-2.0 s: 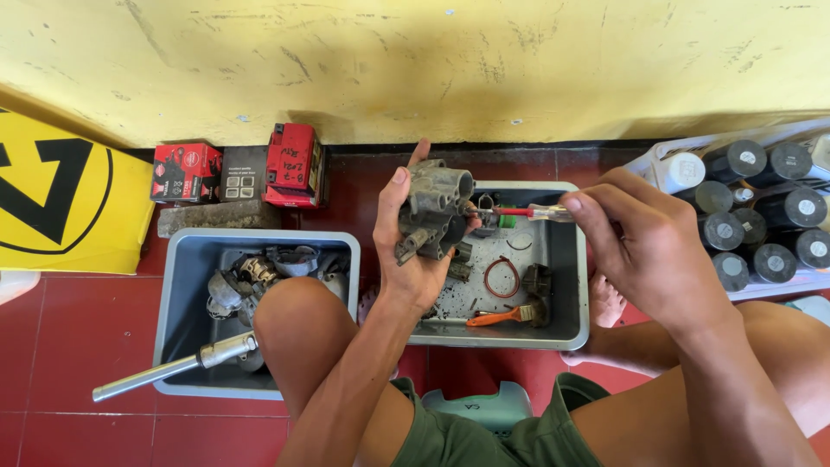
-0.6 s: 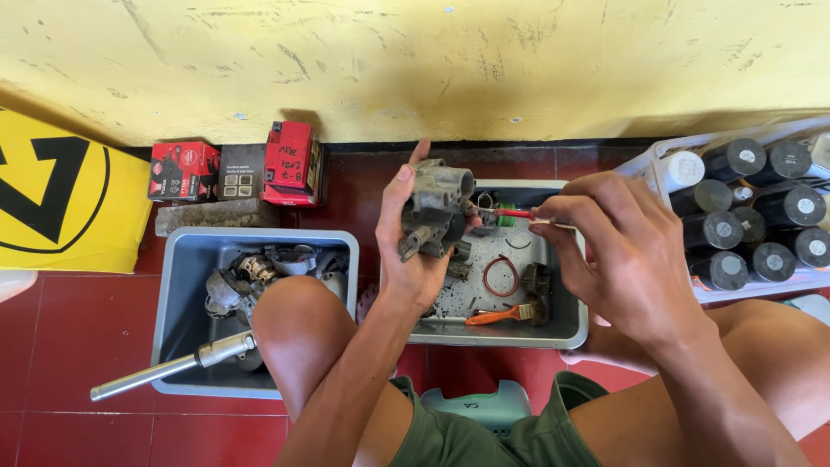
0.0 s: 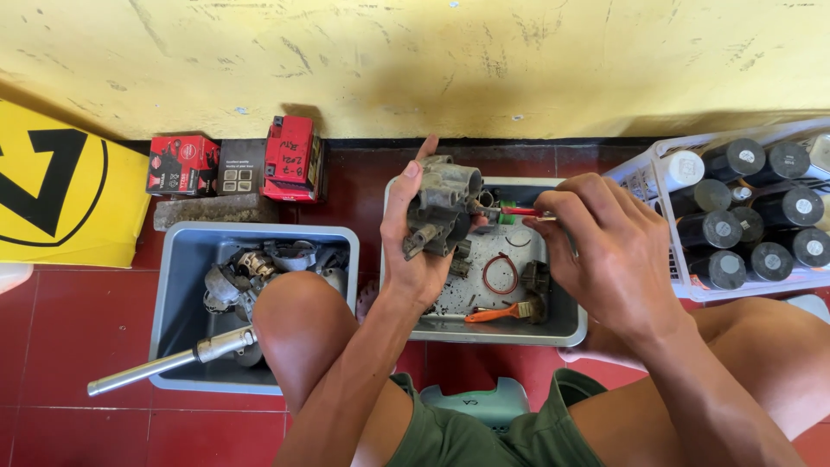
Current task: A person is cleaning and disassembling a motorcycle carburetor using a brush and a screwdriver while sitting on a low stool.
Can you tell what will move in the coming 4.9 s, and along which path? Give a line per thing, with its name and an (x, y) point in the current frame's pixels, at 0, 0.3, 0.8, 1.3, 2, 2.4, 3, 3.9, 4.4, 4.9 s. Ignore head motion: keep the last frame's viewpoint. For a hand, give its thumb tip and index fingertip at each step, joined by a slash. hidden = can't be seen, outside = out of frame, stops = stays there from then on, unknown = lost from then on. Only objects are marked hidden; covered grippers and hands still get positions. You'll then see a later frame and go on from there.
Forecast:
grey metal carburetor body: (444, 204) (446, 203) (440, 203) (426, 199) (436, 234) (496, 224) (509, 209) (527, 232) stops
red and clear screwdriver: (529, 213) (543, 204) (619, 194) (720, 182) (622, 213) (526, 245) (539, 224) hidden hidden hidden
small thin carburetor jet: hidden (484, 205) (485, 206) (587, 170) hidden hidden hidden hidden hidden hidden
left hand: (413, 167)/(439, 134) (420, 167)/(441, 133) (410, 168)/(438, 136) (392, 162)/(422, 136) (399, 205)/(493, 137) (463, 190)/(514, 165) (460, 176)/(461, 178) (516, 241)/(492, 219) (510, 238)/(494, 216) (499, 235)/(490, 216)
right hand: (539, 202)/(543, 207) (580, 185)/(561, 192) (497, 221)/(510, 193) (627, 161)/(631, 150) (545, 223)/(553, 231) (500, 255)/(509, 187) (522, 228)/(549, 221) (538, 229)/(537, 226) (550, 229)/(561, 225) (507, 319)/(511, 314)

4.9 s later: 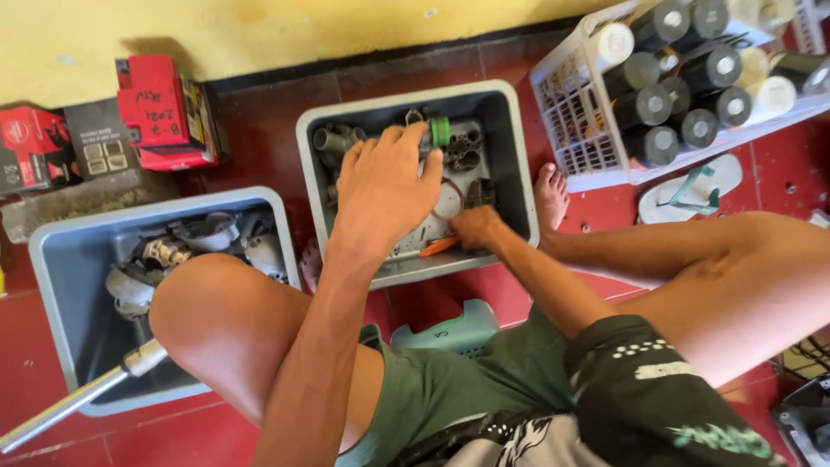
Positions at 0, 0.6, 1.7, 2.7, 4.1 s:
red and clear screwdriver: hidden (539, 83) (516, 68) (729, 11) hidden
orange-handled brush: (445, 243) (499, 78) (437, 90) outside outside
small thin carburetor jet: hidden hidden hidden (447, 44) (441, 72)
left hand: (437, 155)/(424, 134) (506, 127)/(448, 71) (480, 143)/(455, 171) (446, 78)/(445, 62) (425, 91)/(432, 141)
right hand: (463, 243)/(466, 237) (491, 113)/(497, 119) (456, 126)/(448, 37) outside (549, 22)/outside

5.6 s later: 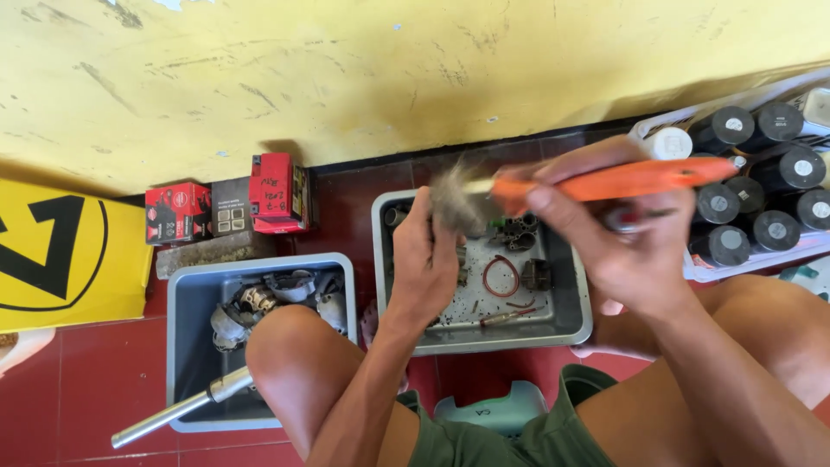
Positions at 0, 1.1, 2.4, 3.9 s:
red and clear screwdriver: (629, 218) (595, 230) (626, 265) (586, 233)
orange-handled brush: (584, 185) (565, 190) (603, 210) (556, 186)
small thin carburetor jet: hidden (446, 196) (464, 213) (435, 193)
left hand: (450, 211)/(464, 217) (425, 201)/(438, 261) (446, 202)/(441, 201) (415, 190)/(458, 176)
right hand: (534, 192)/(547, 182) (522, 187)/(533, 174) (557, 202)/(576, 186) (517, 185)/(529, 171)

